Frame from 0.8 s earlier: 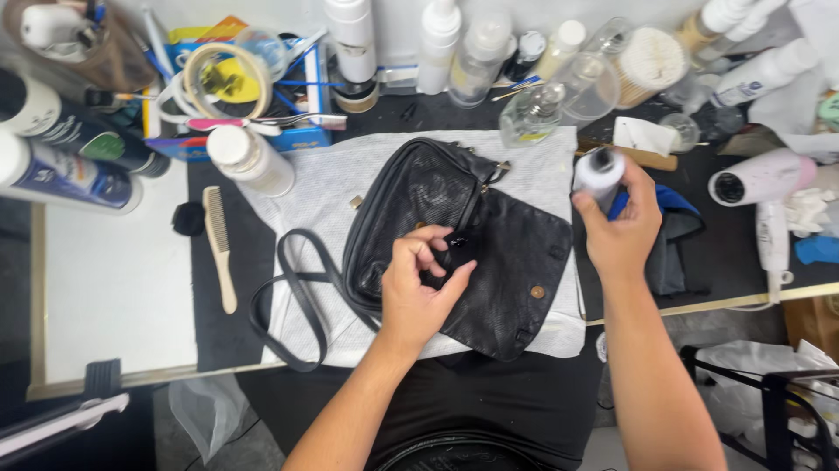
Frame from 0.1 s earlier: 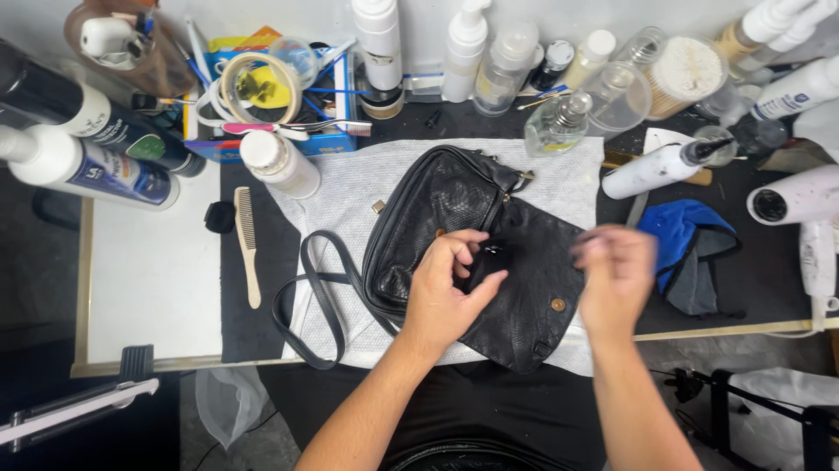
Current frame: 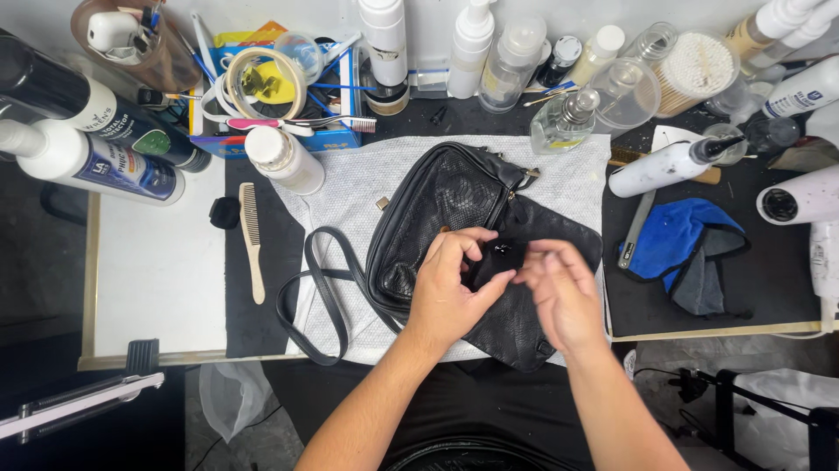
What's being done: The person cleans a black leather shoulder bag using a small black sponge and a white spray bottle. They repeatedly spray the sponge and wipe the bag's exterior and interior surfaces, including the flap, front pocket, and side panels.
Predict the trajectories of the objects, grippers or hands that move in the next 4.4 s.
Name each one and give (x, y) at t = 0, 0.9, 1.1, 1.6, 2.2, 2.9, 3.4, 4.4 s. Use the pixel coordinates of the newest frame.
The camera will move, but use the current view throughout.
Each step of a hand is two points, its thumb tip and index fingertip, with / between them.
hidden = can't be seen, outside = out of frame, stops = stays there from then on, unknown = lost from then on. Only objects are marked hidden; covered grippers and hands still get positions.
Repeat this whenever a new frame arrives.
black leather shoulder bag: (475, 249) (462, 259) (458, 261) (455, 260) (455, 256) (455, 260) (453, 254) (455, 249)
small black sponge: (502, 255) (491, 215) (468, 219) (454, 214) (452, 212) (450, 210) (457, 216) hidden
left hand: (507, 277)/(471, 259) (413, 214)/(402, 208) (409, 203)/(398, 196) (407, 203)/(398, 196) (409, 206)/(398, 198) (411, 209)/(402, 204) (411, 207)/(402, 200) (417, 217)/(408, 209)
right hand: (549, 257)/(536, 248) (502, 226)/(505, 213) (474, 231)/(479, 215) (464, 230)/(466, 219) (426, 264)/(422, 252) (459, 219)/(459, 206) (464, 227)/(462, 215) (461, 268)/(458, 256)

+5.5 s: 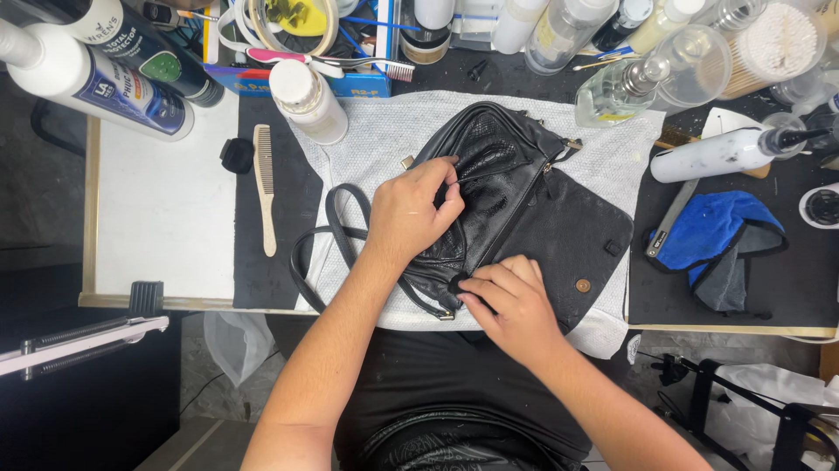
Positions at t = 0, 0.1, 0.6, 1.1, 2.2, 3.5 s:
small black sponge: (458, 284) (465, 270) (504, 204) hidden hidden hidden
left hand: (455, 187)/(448, 179) (459, 185)/(452, 173) (484, 165)/(467, 170) (484, 164)/(467, 166) (475, 151)/(467, 153) (474, 152)/(469, 155)
right hand: (463, 298)/(464, 283) (475, 273)/(478, 259) (508, 211)/(510, 199) (500, 196)/(504, 169) (475, 162)/(482, 173) (472, 185)/(469, 175)

